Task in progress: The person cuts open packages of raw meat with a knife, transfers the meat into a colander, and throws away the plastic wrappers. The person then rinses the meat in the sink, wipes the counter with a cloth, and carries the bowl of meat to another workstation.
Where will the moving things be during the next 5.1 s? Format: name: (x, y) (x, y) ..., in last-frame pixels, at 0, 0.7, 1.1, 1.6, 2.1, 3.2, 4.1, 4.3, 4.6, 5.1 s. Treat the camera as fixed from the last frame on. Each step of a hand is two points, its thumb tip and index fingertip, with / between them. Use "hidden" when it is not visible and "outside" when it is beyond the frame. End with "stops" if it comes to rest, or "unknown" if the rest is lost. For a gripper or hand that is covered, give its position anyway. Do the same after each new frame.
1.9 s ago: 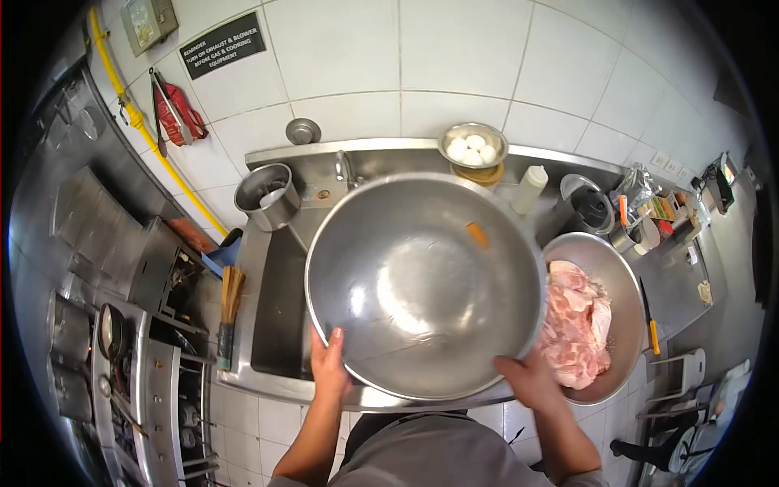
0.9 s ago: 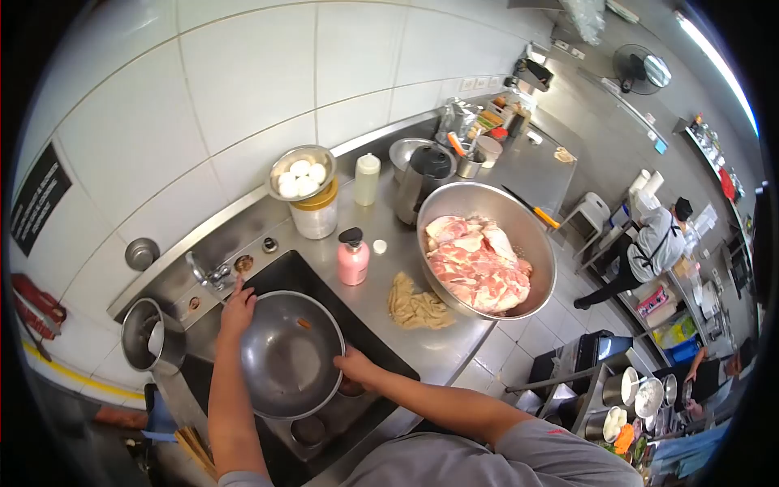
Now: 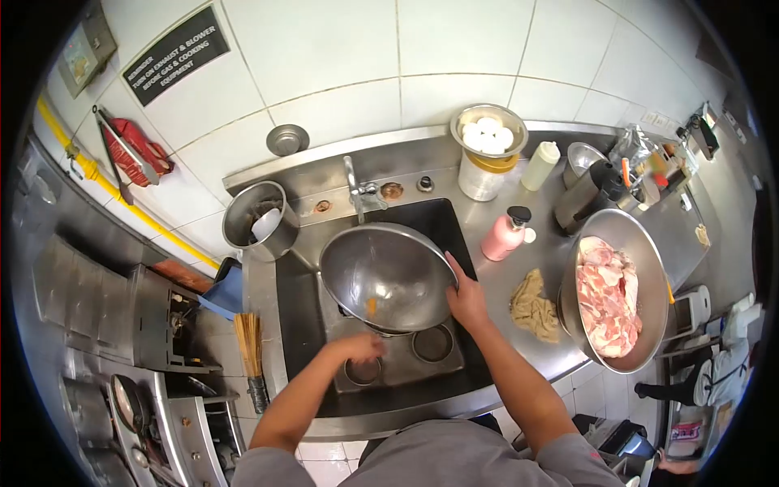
large steel mixing bowl: (387, 278) (394, 286) (417, 271) (398, 332) (392, 348) (333, 362) (615, 243) (695, 251) (688, 257) (653, 258)
knife with yellow-orange handle: (669, 292) (669, 292) (669, 292) (654, 267) (687, 218) (410, 110) (417, 105) stops
left hand: (379, 355)/(378, 354) (369, 312)/(379, 300) (415, 349)/(418, 329) (416, 413)/(406, 404) (400, 416)/(396, 406) (313, 422)/(312, 415) (598, 313)/(586, 278) (703, 293)/(695, 265) (688, 296)/(687, 269) (581, 316)/(574, 307)
right hand: (452, 287)/(448, 254) (510, 325)/(515, 279) (694, 280)/(691, 264) (665, 293)/(669, 285) (690, 251)/(692, 241) (400, 94)/(389, 77) (709, 361)/(716, 312) (714, 312)/(717, 293) (693, 301)/(693, 293) (671, 289)/(671, 282)

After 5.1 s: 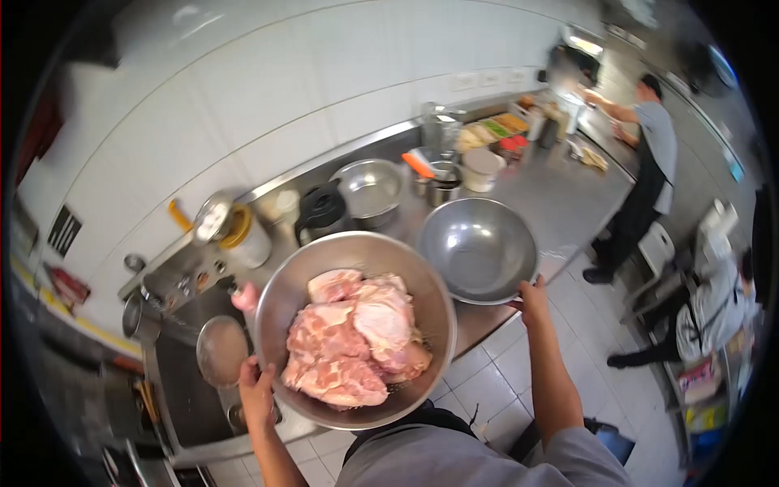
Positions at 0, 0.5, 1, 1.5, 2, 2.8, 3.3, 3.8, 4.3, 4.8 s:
large steel mixing bowl: (478, 251) (475, 247) (475, 247) (475, 247) (475, 247) (475, 247) (475, 247) (475, 247) (474, 262) (377, 282)
steel colander of raw meat: (355, 330) (361, 325) (254, 379) (199, 358) (206, 345) (198, 335) stops
tan wiping cloth: (279, 355) (279, 355) (279, 355) (279, 355) (279, 355) (279, 355) (295, 355) (521, 305) (585, 226) (563, 232)
left hand: (270, 363)/(265, 355) (272, 359)/(264, 367) (176, 396)/(173, 401) (157, 379)/(153, 381) (165, 361)/(162, 359) (172, 306)/(178, 297) (215, 349)/(220, 339) (412, 281)/(404, 273) (427, 292)/(422, 283) (323, 350)/(327, 335)
right hand: (519, 282)/(527, 268) (434, 308)/(428, 299) (315, 374)/(310, 367) (226, 343)/(228, 344) (241, 339)/(245, 337) (190, 343)/(189, 329) (300, 339)/(308, 328) (558, 288)/(539, 272) (592, 208)/(585, 202) (547, 237)/(553, 222)

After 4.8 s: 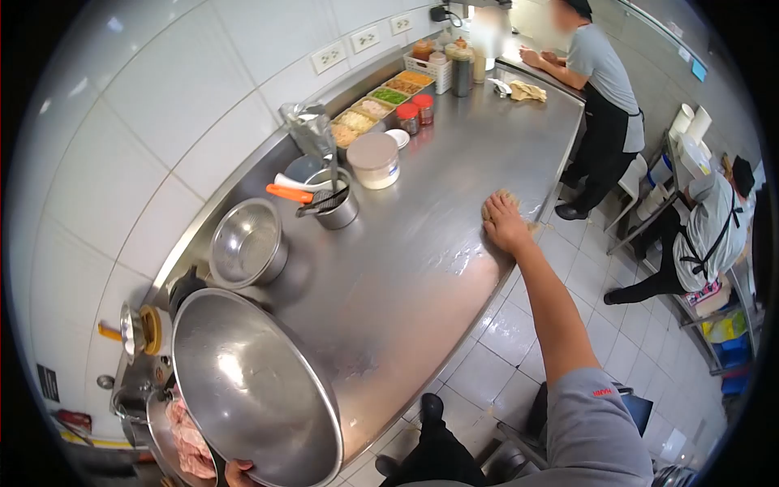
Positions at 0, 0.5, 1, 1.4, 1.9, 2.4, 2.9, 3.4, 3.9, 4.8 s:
large steel mixing bowl: (256, 390) (224, 470) outside outside outside outside outside outside outside outside
tan wiping cloth: (505, 209) (350, 304) (246, 444) (234, 451) (450, 259) (472, 268) (313, 412) outside (333, 383) outside
left hand: (243, 461)/(246, 438) outside outside outside outside outside outside outside stops
right hand: (486, 221)/(490, 198) (350, 320)/(331, 303) (243, 452)/(237, 441) (227, 422)/(225, 413) (438, 223)/(436, 221) (469, 256)/(469, 232) (315, 404)/(310, 379) (218, 480)/(217, 471) (328, 364)/(336, 352) outside

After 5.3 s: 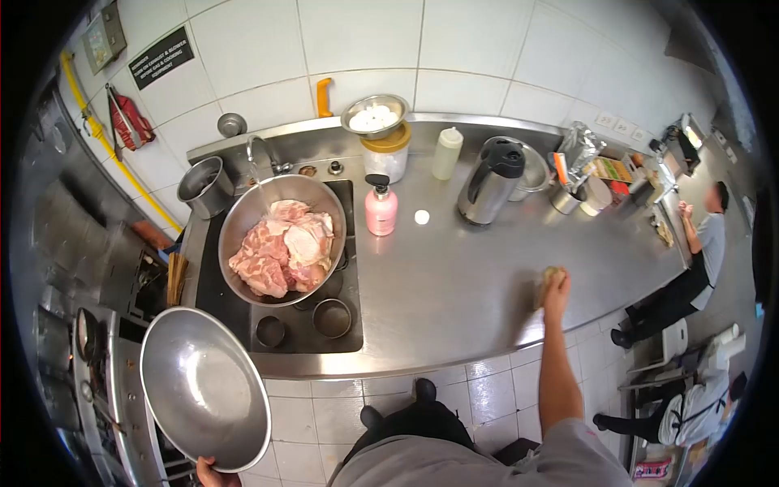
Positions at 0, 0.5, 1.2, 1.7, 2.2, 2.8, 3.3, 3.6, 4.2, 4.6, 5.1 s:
large steel mixing bowl: (206, 390) (287, 361) (485, 256) (505, 269) stops
tan wiping cloth: (547, 285) hidden hidden (377, 355) (235, 361) (166, 343) (210, 233) (205, 257) (196, 333) (201, 329) (207, 325)
bamboo wok brush: (175, 280) (175, 280) (175, 280) (175, 280) (165, 295) (107, 303) (157, 311) (177, 279) (178, 287) stops
left hand: (209, 456)/(208, 437) (272, 444)/(268, 421) (446, 300)/(438, 289) (465, 290)/(449, 278) (183, 321)/(165, 312) (115, 318)/(112, 313) (161, 337)/(154, 327) (177, 309)/(169, 294) (196, 310)/(207, 302) (205, 296)/(214, 297) (202, 308)/(203, 310)
right hand: (551, 272)/(554, 265) (373, 280)/(366, 272) (544, 300)/(547, 290) (397, 368)/(381, 365) (255, 369)/(242, 368) (172, 350)/(163, 341) (207, 239)/(214, 232) (222, 293)/(231, 295) (188, 325)/(182, 314) (204, 303)/(208, 304) (204, 310)/(207, 314)

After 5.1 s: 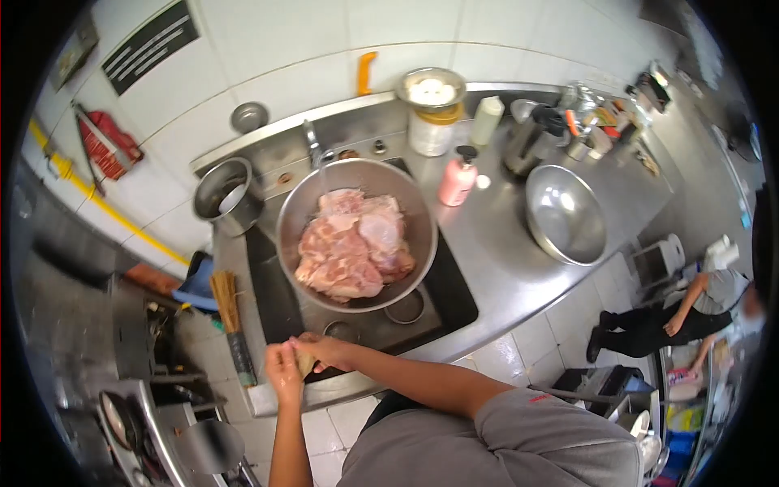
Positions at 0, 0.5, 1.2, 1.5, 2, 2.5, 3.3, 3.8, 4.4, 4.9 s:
tan wiping cloth: (304, 359) (394, 325) (509, 266) (530, 256) (537, 249) (528, 265) (535, 229) (569, 220) (564, 197) (487, 258)
left hand: (292, 342)/(290, 343) (370, 355)/(367, 339) (498, 241)/(491, 240) (544, 238)/(524, 216) (542, 241)/(529, 205) (516, 210)/(514, 207) (502, 195)/(495, 187) (573, 196)/(568, 174) (552, 207)/(552, 198) (519, 298)/(511, 286)
right hand: (297, 342)/(296, 346) (417, 303)/(419, 296) (530, 253)/(528, 242) (538, 253)/(533, 252) (538, 235)/(536, 232) (537, 243)/(529, 232) (576, 176)/(570, 180) (571, 199)/(568, 177) (590, 196)/(582, 184) (527, 279)/(518, 275)

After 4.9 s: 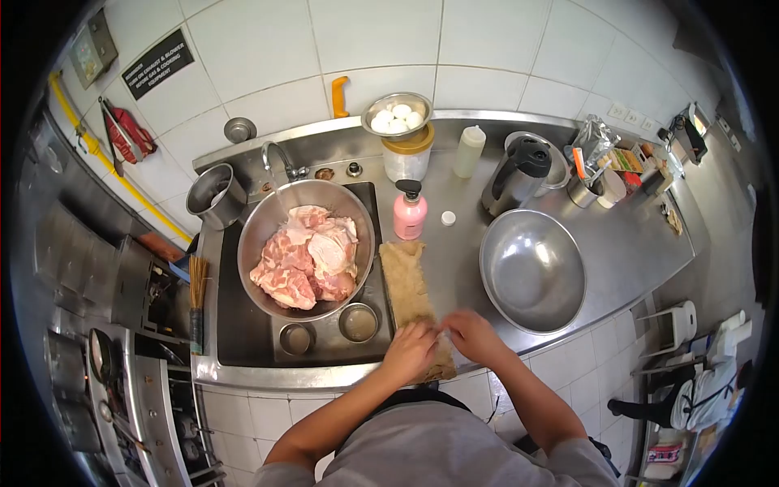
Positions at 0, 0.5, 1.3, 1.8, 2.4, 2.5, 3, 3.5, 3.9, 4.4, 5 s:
steel colander of raw meat: (306, 250) (306, 250) (306, 250) (306, 250) (306, 250) (306, 250) (306, 250) (296, 247) (269, 264) (279, 297) (287, 299)
left hand: (439, 351)/(435, 336) (449, 359)/(438, 314) (432, 368)/(423, 333) (403, 370)/(406, 346) (435, 355)/(431, 328) (416, 353)/(412, 330) (247, 289)/(240, 279) (246, 247)/(238, 249) (214, 267)/(209, 267) (223, 318)/(214, 323) (226, 316)/(221, 320)
right hand: (448, 334)/(438, 327) (380, 270)/(389, 240) (377, 293)/(387, 261) (422, 353)/(424, 317) (532, 329)/(511, 327) (556, 321)/(531, 323) (440, 320)/(438, 307) (371, 239)/(373, 238) (357, 259)/(355, 253) (361, 268)/(367, 268) (368, 277)/(375, 278)

